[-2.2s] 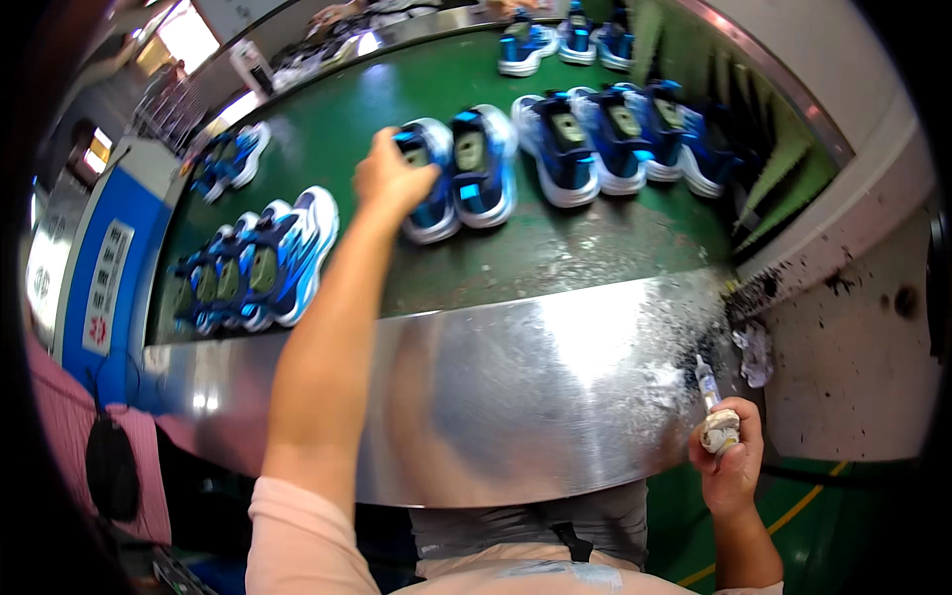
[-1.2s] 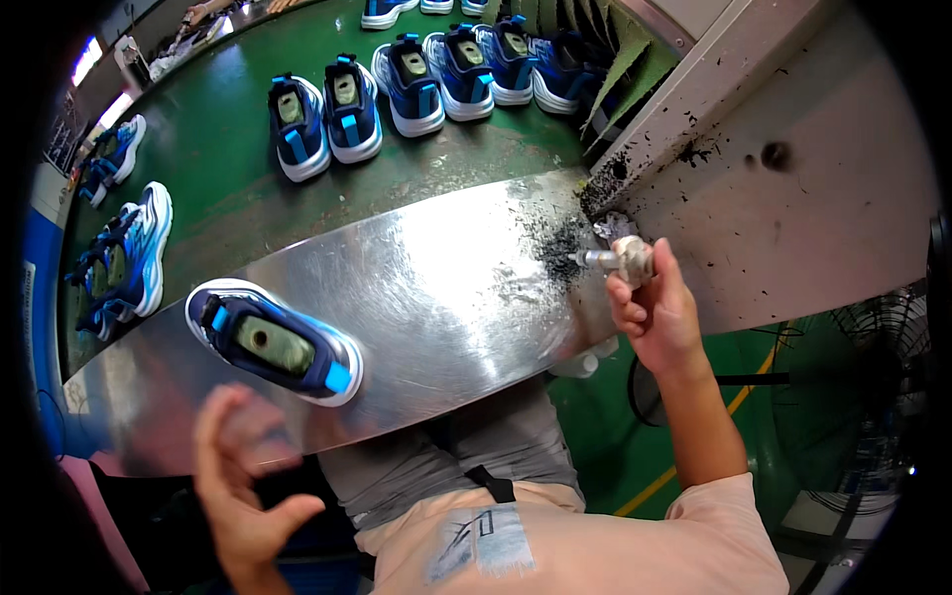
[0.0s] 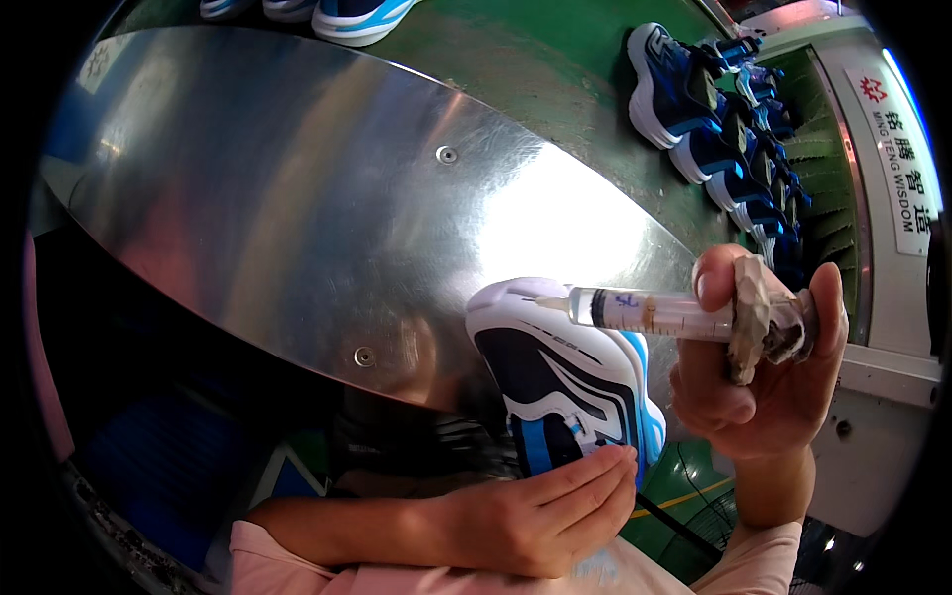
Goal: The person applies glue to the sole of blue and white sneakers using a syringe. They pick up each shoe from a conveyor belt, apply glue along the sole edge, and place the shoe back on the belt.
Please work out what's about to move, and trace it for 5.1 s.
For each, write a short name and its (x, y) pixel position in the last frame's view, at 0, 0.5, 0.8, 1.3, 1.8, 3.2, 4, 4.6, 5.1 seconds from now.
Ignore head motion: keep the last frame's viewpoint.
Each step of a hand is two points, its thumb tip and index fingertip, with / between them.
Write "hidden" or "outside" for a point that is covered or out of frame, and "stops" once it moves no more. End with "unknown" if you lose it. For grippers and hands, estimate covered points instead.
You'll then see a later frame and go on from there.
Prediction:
glue syringe with taped grip: (669, 315) (653, 332) (709, 382) (686, 449) (676, 482) (701, 458) (673, 482) (679, 421) (701, 472)
blue and white sneaker: (565, 387) (565, 385) (560, 386) (552, 381) (579, 402) (680, 421) (672, 431) (528, 407) (538, 421)
left hand: (595, 515)/(618, 484) (605, 513)/(625, 483) (607, 512)/(624, 480) (582, 490)/(600, 484) (591, 483)/(606, 471) (671, 420)/(682, 374) (692, 416)/(702, 369) (559, 497)/(586, 508) (531, 507)/(552, 504)
right hand: (835, 237)/(698, 284) (871, 331)/(689, 331) (857, 404)/(724, 388) (784, 485)/(687, 451) (759, 515)/(682, 489) (724, 496)/(680, 458) (704, 512)/(674, 478) (801, 384)/(698, 417) (796, 488)/(710, 474)

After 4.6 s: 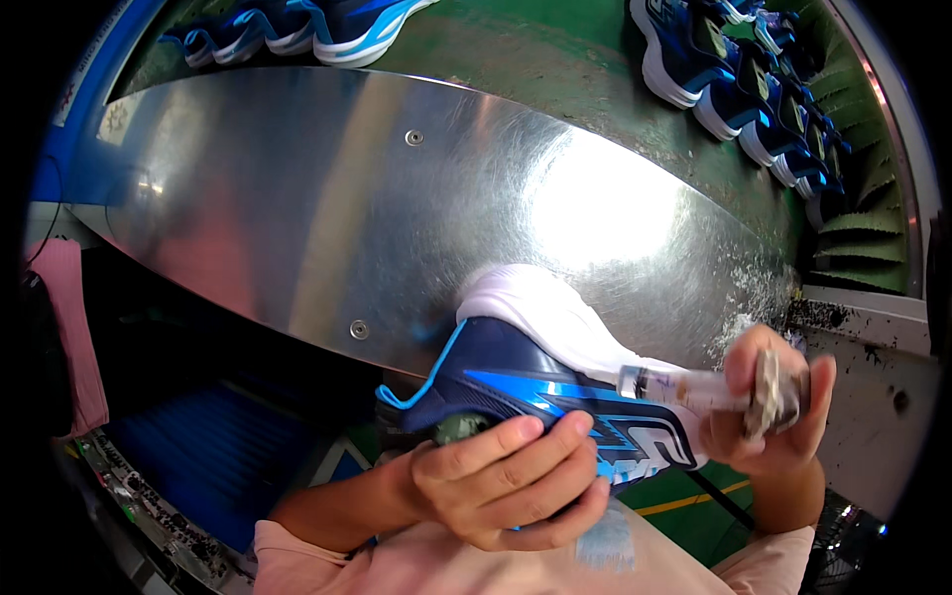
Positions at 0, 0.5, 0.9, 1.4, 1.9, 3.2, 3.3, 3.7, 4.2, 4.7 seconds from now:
glue syringe with taped grip: (696, 390) (734, 453) (742, 472) (738, 453) (727, 443) (783, 351) (767, 359) (791, 358) (787, 387) (605, 241)
blue and white sneaker: (543, 379) (548, 393) (588, 398) (665, 368) (693, 329) (655, 29) stops
blue and white sneaker: hidden hidden hidden hidden hidden outside (481, 101) (634, 303) (586, 368) (553, 344)
left hand: (567, 476)/(591, 490) (540, 487)/(558, 483) (546, 453)/(565, 451) (614, 403)/(665, 353) (650, 346)/(698, 243) (447, 17)/outside (471, 143)/(404, 78) (550, 349)/(692, 231) (598, 474)/(621, 460) (595, 484)/(615, 455)
right hand: (843, 340)/(720, 385) (842, 477)/(747, 457) (813, 506)/(747, 477) (773, 524)/(732, 463) (729, 544)/(725, 464) (778, 364)/(776, 344) (765, 369)/(763, 352) (814, 374)/(797, 366) (818, 394)/(793, 379) (817, 111)/(648, 178)

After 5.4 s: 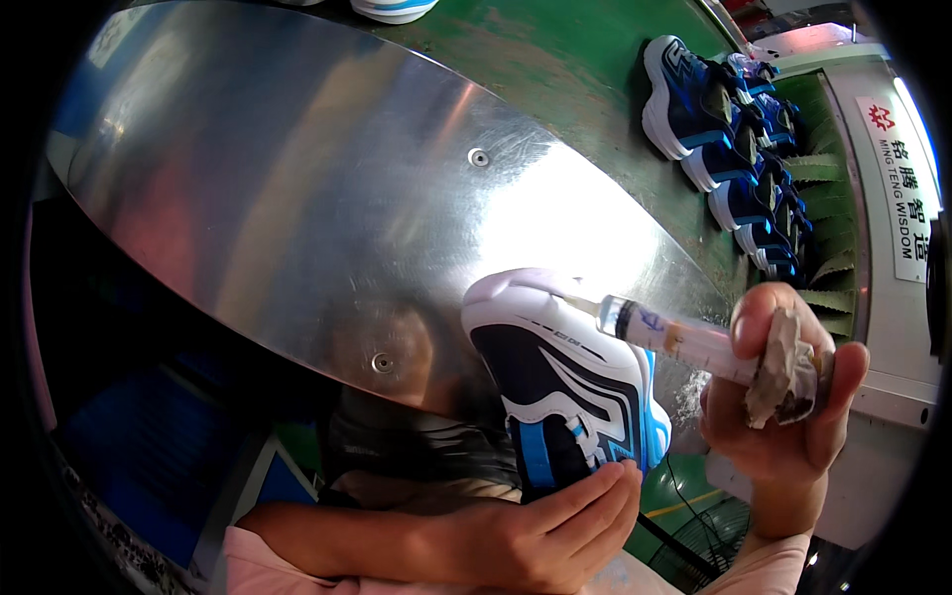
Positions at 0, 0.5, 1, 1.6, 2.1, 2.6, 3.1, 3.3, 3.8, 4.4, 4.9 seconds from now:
glue syringe with taped grip: (687, 341) (702, 435) (683, 484) (674, 467) (697, 454) (705, 472) (683, 457) (685, 391) (688, 455) (706, 496) (708, 480)
blue and white sneaker: (565, 384) (559, 382) (570, 396) (625, 407) (669, 403) (662, 435) (681, 387) (613, 420) (532, 425) (549, 437) (604, 419)
left hand: (605, 528)/(623, 492) (604, 514)/(618, 489) (592, 501)/(608, 487) (615, 476)/(637, 450) (653, 429)/(702, 378) (702, 400)/(711, 354) (685, 442)/(716, 394) (620, 471)/(668, 453) (545, 505)/(577, 518) (527, 493)/(555, 514) (583, 463)/(652, 443)
right hand: (885, 345)/(717, 340) (805, 475)/(708, 441) (769, 520)/(681, 492) (736, 489)/(676, 470) (723, 487)/(675, 454) (714, 520)/(686, 474) (716, 476)/(699, 457) (720, 381)/(701, 385) (802, 454)/(693, 452) (775, 518)/(708, 500) (752, 516)/(697, 486)

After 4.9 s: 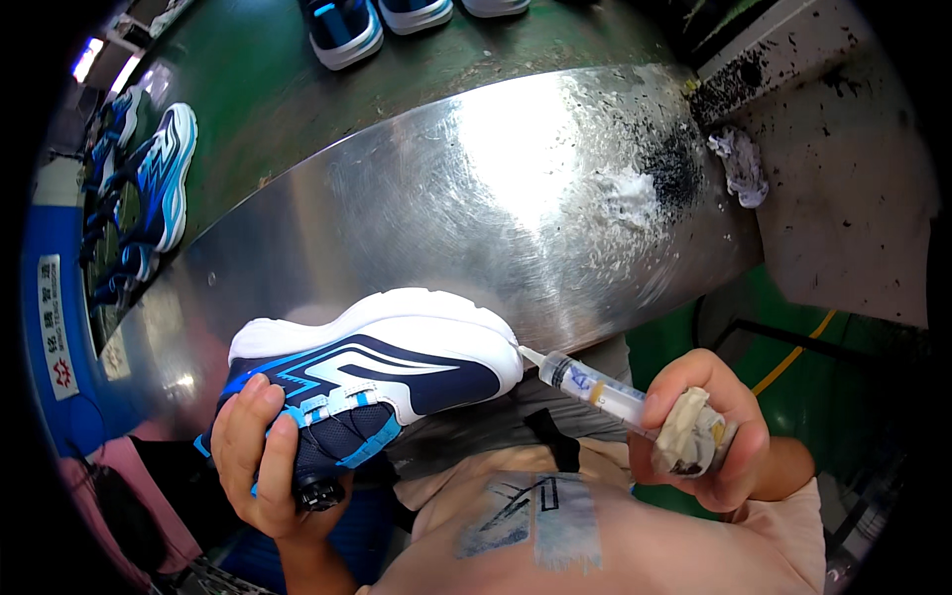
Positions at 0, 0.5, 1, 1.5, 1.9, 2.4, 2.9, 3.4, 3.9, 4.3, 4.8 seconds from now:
glue syringe with taped grip: (613, 397) (577, 379) (679, 327) (323, 206) (320, 236) (603, 71) (716, 210) (702, 197) (740, 178) (716, 218) (191, 359)
blue and white sneaker: (364, 379) (371, 326) (356, 314) (420, 373) (417, 378) (284, 314) (301, 29) stops
blue and white sneaker: (161, 178) (161, 178) (161, 178) (161, 178) (161, 178) (161, 178) (191, 138) (230, 200) (322, 264) (379, 369) (344, 387)
left hand: (351, 434)/(284, 414) (326, 380)/(281, 281) (334, 355)/(301, 264) (427, 454)/(438, 469) (429, 456)/(437, 472) (226, 346)/(159, 326) (203, 99)/(168, 100) (195, 244)/(166, 233) (282, 362)/(235, 247) (394, 462)/(406, 446) (415, 487)/(421, 469)
right hand: (784, 448)/(625, 402) (673, 501)/(586, 396) (764, 427)/(695, 318) (333, 289)/(328, 196) (327, 309)/(311, 228) (563, 143)/(583, 68) (709, 269)/(707, 216) (693, 228)/(699, 187) (795, 167)/(753, 180) (739, 208)/(708, 196) (91, 216)/(175, 348)

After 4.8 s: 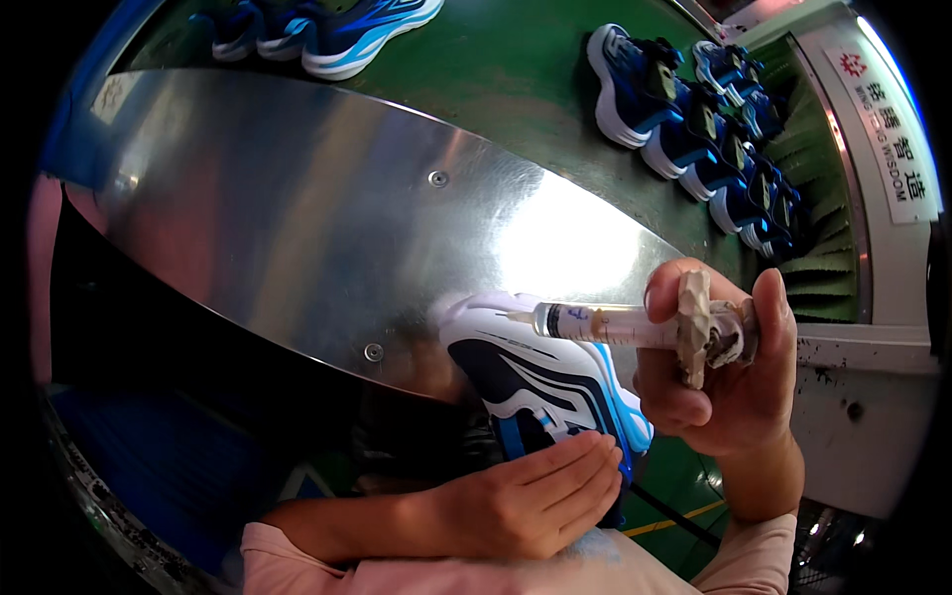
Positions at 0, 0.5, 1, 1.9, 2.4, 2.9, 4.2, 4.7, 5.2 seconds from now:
glue syringe with taped grip: (625, 326) (566, 306) (665, 392) (668, 481) (665, 463) (691, 447) (671, 409) (673, 412) (694, 464)
blue and white sneaker: (547, 394) (540, 390) (536, 391) (512, 391) (508, 392) (532, 372) (590, 392) (532, 416) (520, 428)
left hand: (581, 493)/(603, 478) (575, 517)/(600, 477) (573, 496)/(600, 483) (572, 487)/(585, 473) (608, 484)/(615, 430) (626, 431)/(661, 365) (618, 472)/(654, 450) (551, 476)/(589, 495) (545, 482)/(562, 503)
right hand: (791, 242)/(643, 311) (739, 196)/(594, 282) (799, 409)/(680, 393) (754, 499)/(677, 484) (734, 482)/(669, 469) (728, 477)/(674, 452) (708, 405)/(692, 401) (789, 376)/(699, 413) (788, 472)/(708, 466)

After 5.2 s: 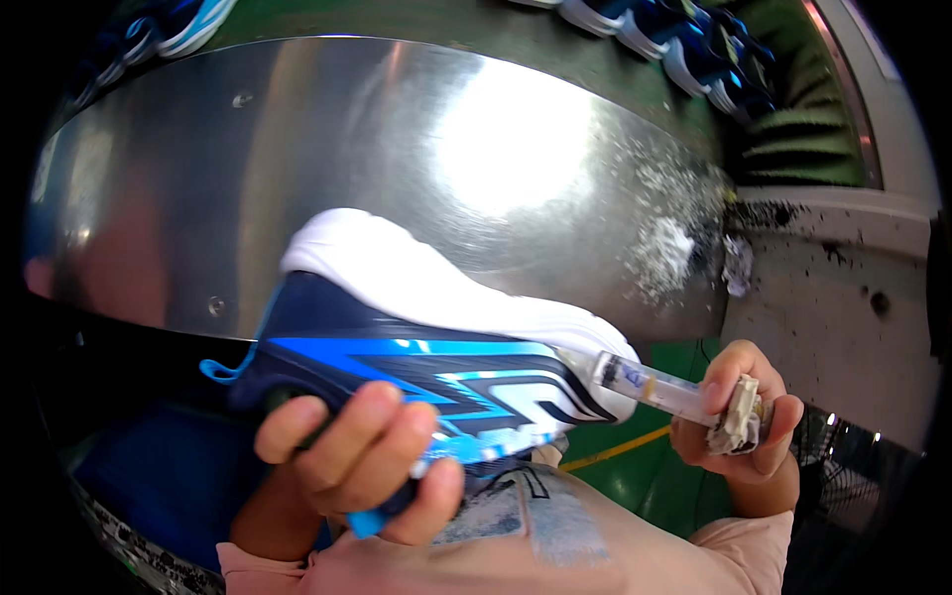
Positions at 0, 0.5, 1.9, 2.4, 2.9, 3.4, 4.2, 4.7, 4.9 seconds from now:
glue syringe with taped grip: (666, 393) (684, 425) (738, 273) (551, 136) (535, 152) (733, 199) (652, 260) (794, 214) (774, 268)
blue and white sneaker: (431, 357) (476, 356) (590, 308) (533, 332) (525, 344) (529, 336) (528, 335) (541, 279) outside
left hand: (449, 430)/(455, 465) (431, 422)/(415, 431) (570, 354)/(622, 339) (571, 414)/(601, 431) (547, 426)/(580, 444) (556, 421)/(595, 445) (555, 446)/(596, 439) (552, 354)/(607, 349) outside
right hand: (814, 410)/(692, 393) (779, 449)/(694, 432) (739, 309)/(731, 268) (528, 217)/(538, 127) (525, 236)/(520, 144) (718, 219)/(716, 198) (812, 213)/(671, 255) (862, 250)/(819, 226) (823, 290)/(798, 266)

